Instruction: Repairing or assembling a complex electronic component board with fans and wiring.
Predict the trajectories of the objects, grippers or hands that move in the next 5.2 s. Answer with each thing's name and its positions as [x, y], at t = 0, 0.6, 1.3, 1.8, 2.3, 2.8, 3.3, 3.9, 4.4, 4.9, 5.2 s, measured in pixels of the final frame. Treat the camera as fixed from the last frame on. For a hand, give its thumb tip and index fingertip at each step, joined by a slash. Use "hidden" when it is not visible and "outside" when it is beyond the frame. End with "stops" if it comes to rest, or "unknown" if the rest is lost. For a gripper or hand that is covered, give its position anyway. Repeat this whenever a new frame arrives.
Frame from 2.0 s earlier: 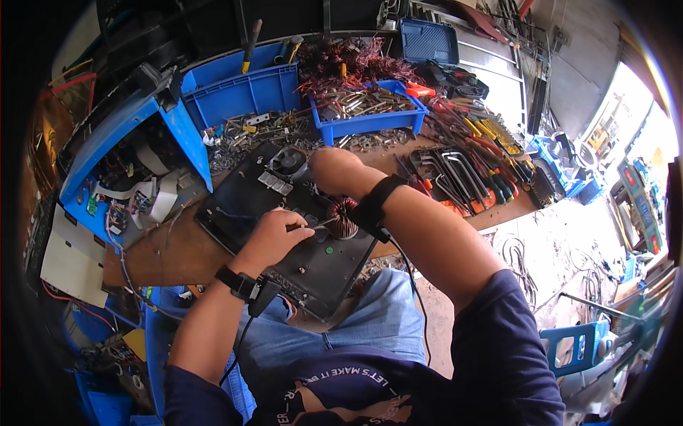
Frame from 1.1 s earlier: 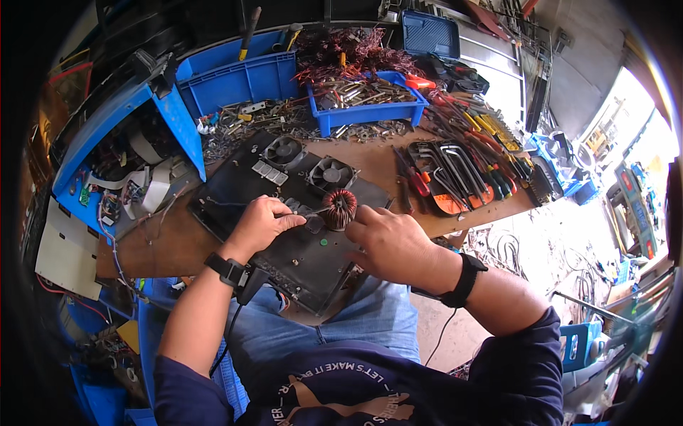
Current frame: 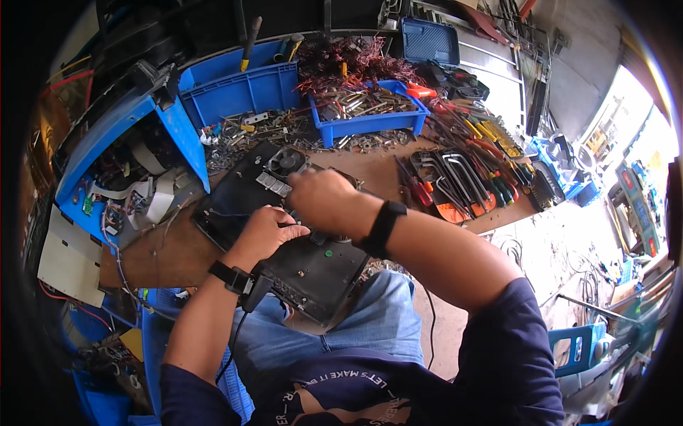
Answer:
thin dark metal wrench: [352, 204] [354, 221] [345, 188] [352, 202] [360, 219] [346, 191] [354, 197] [366, 207] [366, 201] [365, 195] [365, 193]
left hand: [305, 232]/[295, 228] [309, 236]/[296, 231] [306, 236]/[295, 231] [308, 233]/[300, 230] [309, 237]/[298, 233] [308, 238]/[296, 234] [304, 238]/[298, 230] [298, 239]/[294, 233] [295, 239]/[289, 229] [300, 235]/[284, 226] [293, 234]/[281, 228]
right hand: [303, 206]/[304, 200] [365, 270]/[356, 249] [354, 165]/[355, 162] [303, 221]/[300, 213] [379, 244]/[366, 228] [349, 167]/[352, 165] [303, 227]/[298, 220] [396, 216]/[391, 218] [318, 196]/[320, 195] [366, 267]/[368, 255] [399, 201]/[402, 206]

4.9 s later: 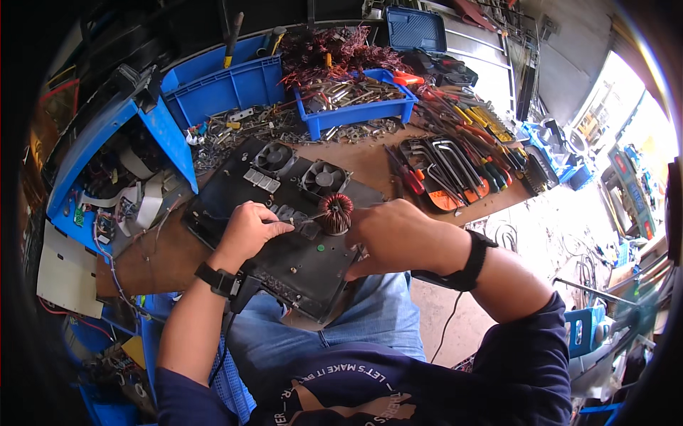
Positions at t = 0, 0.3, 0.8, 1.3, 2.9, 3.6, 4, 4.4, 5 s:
thin dark metal wrench: [357, 186] [357, 183] [356, 193] [356, 204] hidden [346, 185] [351, 187] [356, 189] [364, 192]
left hand: [292, 230]/[275, 222] [285, 229]/[273, 224] [285, 230]/[274, 225] [287, 232]/[272, 227] [272, 231]/[260, 228] [291, 227]/[276, 225] [283, 232]/[274, 227] [280, 229]/[272, 228] [278, 229]/[271, 228]
right hand: [361, 260]/[363, 248] [391, 191]/[395, 196] [300, 217]/[298, 212] [381, 221]/[386, 220] [354, 201]/[366, 193] [349, 168]/[357, 165] [303, 185]/[304, 181] [308, 240]/[308, 229] [388, 186]/[387, 179]

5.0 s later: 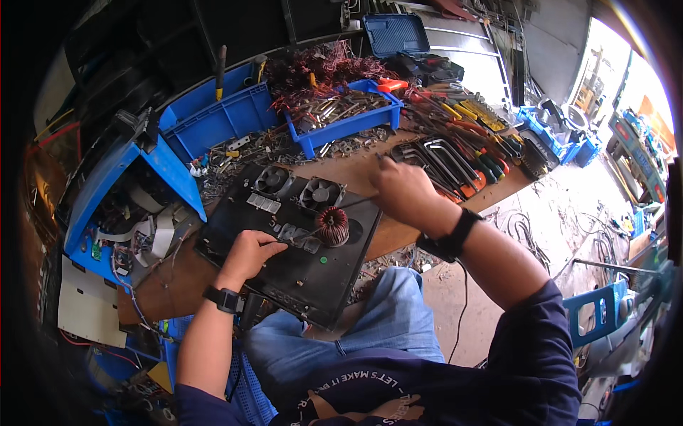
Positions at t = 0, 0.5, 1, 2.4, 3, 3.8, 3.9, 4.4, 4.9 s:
right hand: [380, 193]/[379, 187] [306, 197]/[306, 196] [328, 258]/[315, 250] [304, 245]/[300, 239] [383, 202]/[382, 190] [292, 254]/[290, 243] [308, 264]/[305, 249] [384, 202]/[381, 202] [302, 225]/[301, 222]

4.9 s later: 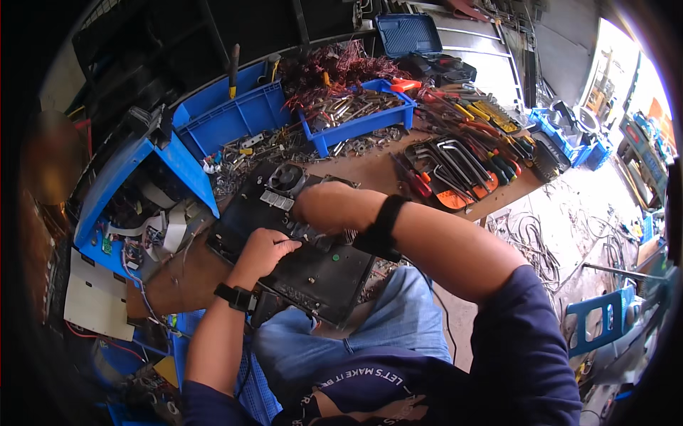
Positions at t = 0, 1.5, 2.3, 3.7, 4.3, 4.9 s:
copper-wound toroidal coil: hidden [338, 212] [279, 223] [338, 251] [341, 253] [345, 257]
thin dark metal wrench: hidden hidden hidden [378, 258] [379, 257] [374, 230]
left hand: [298, 245]/[289, 250] [313, 217]/[304, 231] [246, 234]/[262, 244] [327, 262]/[319, 267] [335, 269]/[327, 272] [337, 275]/[331, 279]
right hand: [314, 222]/[313, 219] [342, 201]/[350, 201] [309, 213]/[318, 173] [421, 271]/[419, 266] [401, 275]/[399, 264] [390, 205]/[395, 221]

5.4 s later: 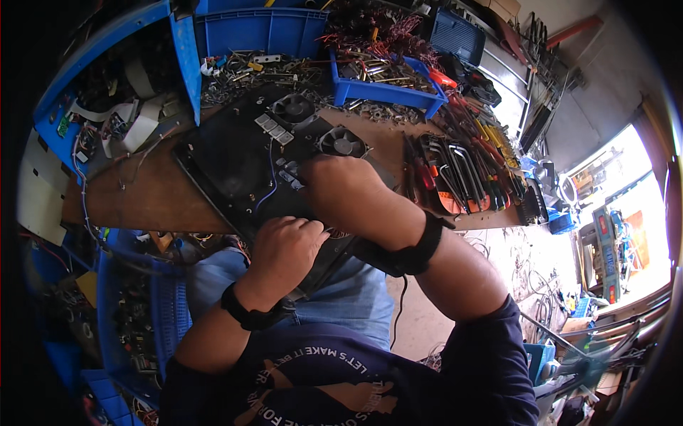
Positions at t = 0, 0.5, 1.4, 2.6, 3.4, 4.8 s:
left hand: [326, 234]/[314, 237] [322, 230]/[316, 232] [312, 242]/[307, 238] [248, 240]/[241, 238] [264, 241]/[258, 239] [311, 244]/[307, 237]
right hand: [313, 195]/[313, 185] [309, 203]/[294, 184] unknown

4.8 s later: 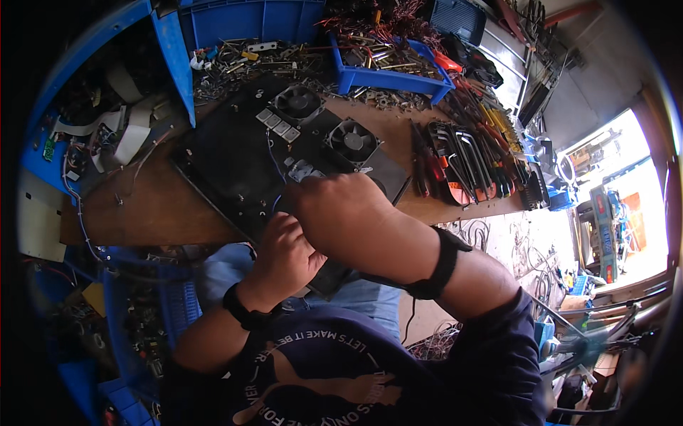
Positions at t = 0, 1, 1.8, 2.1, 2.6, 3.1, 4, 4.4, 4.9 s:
thin dark metal wrench: hidden hidden [360, 224] [381, 229] [356, 185] [363, 186] [376, 188] [345, 190] hidden
left hand: [328, 248]/[323, 242] [324, 246]/[325, 235] [328, 244]/[308, 235] [324, 241]/[309, 234] [316, 238]/[301, 231] [312, 231]/[302, 227] [318, 237]/[300, 233] [318, 242]/[301, 236] [318, 247]/[299, 241]
right hand: [312, 224]/[306, 210] [306, 237]/[303, 225] [336, 287]/[339, 266] [407, 260]/[404, 240] [366, 156]/[357, 145] [305, 230]/[299, 220] [400, 172]/[404, 163] [345, 175]/[346, 171] [332, 229]/[321, 214]

